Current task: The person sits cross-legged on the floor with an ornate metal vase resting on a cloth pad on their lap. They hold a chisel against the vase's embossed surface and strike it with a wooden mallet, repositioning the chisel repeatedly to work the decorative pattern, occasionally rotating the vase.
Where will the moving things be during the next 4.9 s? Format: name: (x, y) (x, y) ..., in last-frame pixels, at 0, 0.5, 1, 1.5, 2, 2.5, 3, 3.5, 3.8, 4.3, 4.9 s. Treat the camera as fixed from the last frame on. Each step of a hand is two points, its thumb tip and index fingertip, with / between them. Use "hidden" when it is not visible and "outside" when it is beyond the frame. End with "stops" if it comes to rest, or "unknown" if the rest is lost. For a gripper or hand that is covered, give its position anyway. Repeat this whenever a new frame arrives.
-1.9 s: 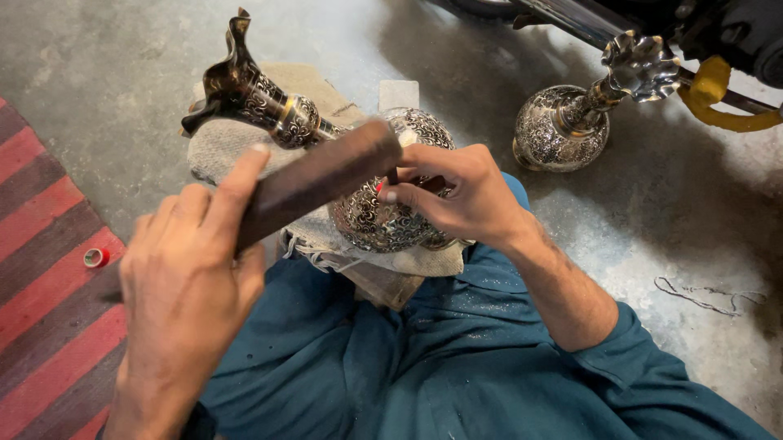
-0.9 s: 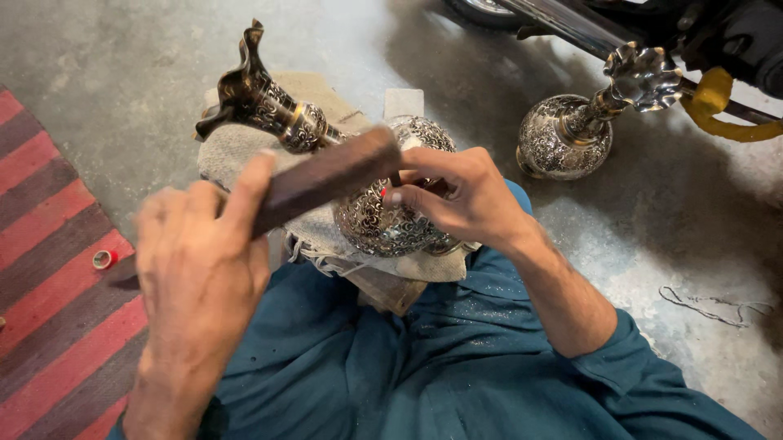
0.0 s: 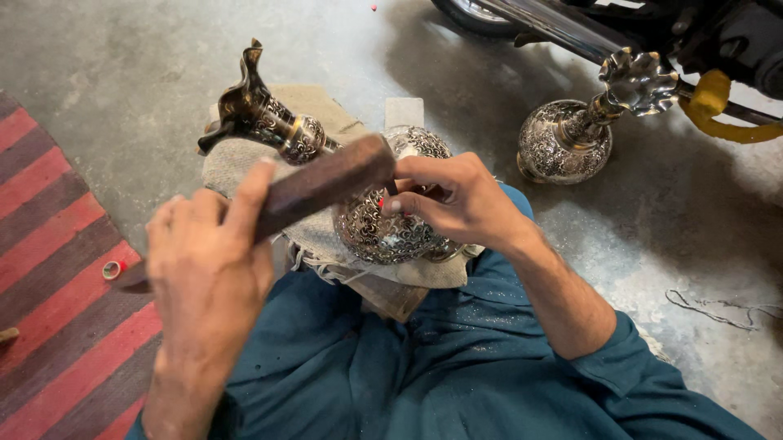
dark wooden mallet: (279, 205) (273, 202) (254, 184) (252, 189) (281, 187) (263, 198) (261, 185) (248, 168) (271, 201) (266, 193) (301, 316)
small metal chisel: (391, 188) (389, 187) (389, 188) (396, 178) (395, 185) (393, 184) (391, 182) (389, 182) (387, 185) (382, 183) (500, 138)
left hand: (249, 229)/(265, 159) (248, 224)/(255, 154) (262, 228)/(220, 146) (255, 243)/(221, 170) (268, 248)/(239, 156) (237, 224)/(254, 145) (256, 228)/(235, 139) (260, 224)/(220, 140) (243, 226)/(257, 157) (234, 211)/(248, 144) (319, 346)/(291, 316)
right hand: (392, 206)/(377, 175) (388, 208)/(375, 179) (389, 210)/(374, 181) (393, 197)/(384, 173) (395, 205)/(387, 175) (392, 204)/(384, 176) (389, 201)/(378, 176) (390, 202)/(375, 174) (388, 205)/(373, 173) (384, 204)/(368, 173) (493, 146)/(489, 134)

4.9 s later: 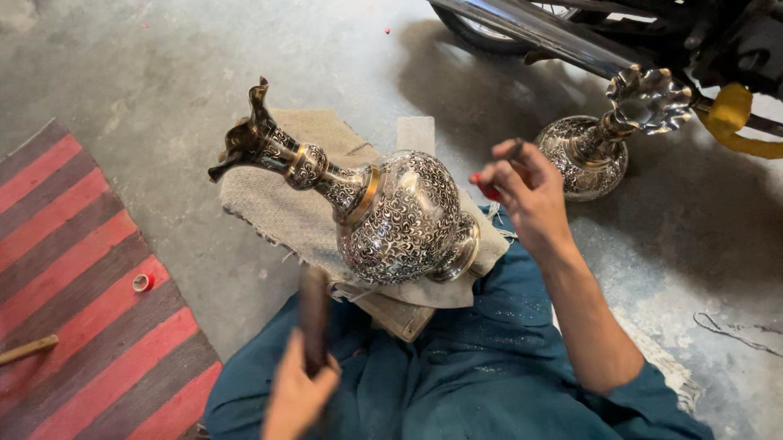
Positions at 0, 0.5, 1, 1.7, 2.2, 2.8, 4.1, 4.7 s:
dark wooden mallet: (314, 330) (371, 377) (371, 377) (371, 377) (362, 356) (288, 286) (266, 265) (267, 231)
small metal chisel: (509, 156) (502, 167) (471, 155) (493, 160) (393, 200) (393, 201) (388, 204) (386, 203)
ornate engraved metal vase: (373, 202) (373, 202) (365, 203) (355, 218) stops
left hand: (332, 360)/(307, 330) (310, 292)/(295, 273) (290, 132)/(280, 131) (306, 255)/(288, 234) (386, 371)/(372, 365) (303, 317)/(262, 260) (259, 267)/(251, 194) (264, 276)/(256, 204)
right hand: (501, 164)/(498, 153) (494, 173)/(492, 163) (474, 140)/(472, 134) (488, 166)/(486, 150) (394, 221)/(380, 200) (391, 216)/(382, 192) (392, 218)/(379, 191) (389, 222)/(374, 198)

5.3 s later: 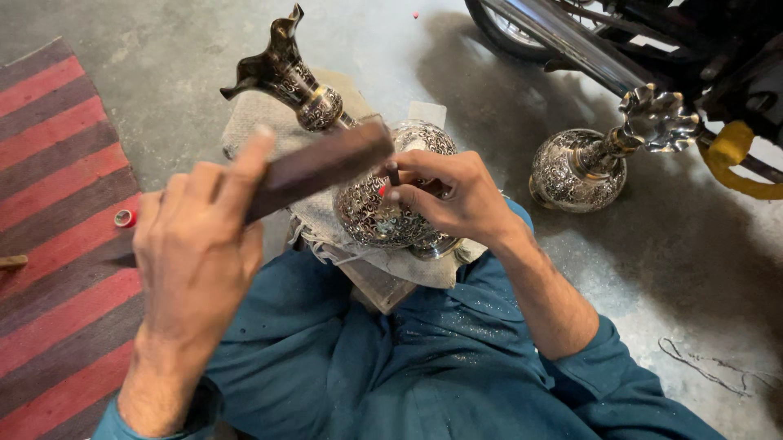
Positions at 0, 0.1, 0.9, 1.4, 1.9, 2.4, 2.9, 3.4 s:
dark wooden mallet: (272, 186) (257, 154) (282, 189) (284, 182) (250, 176) (234, 169) (279, 188) (273, 196)
left hand: (258, 216)/(258, 134) (273, 223)/(255, 136) (264, 213)/(263, 143) (268, 218)/(248, 142) (267, 213)/(226, 139) (270, 219)/(246, 144) (270, 230)/(259, 160) (248, 241)/(235, 172)

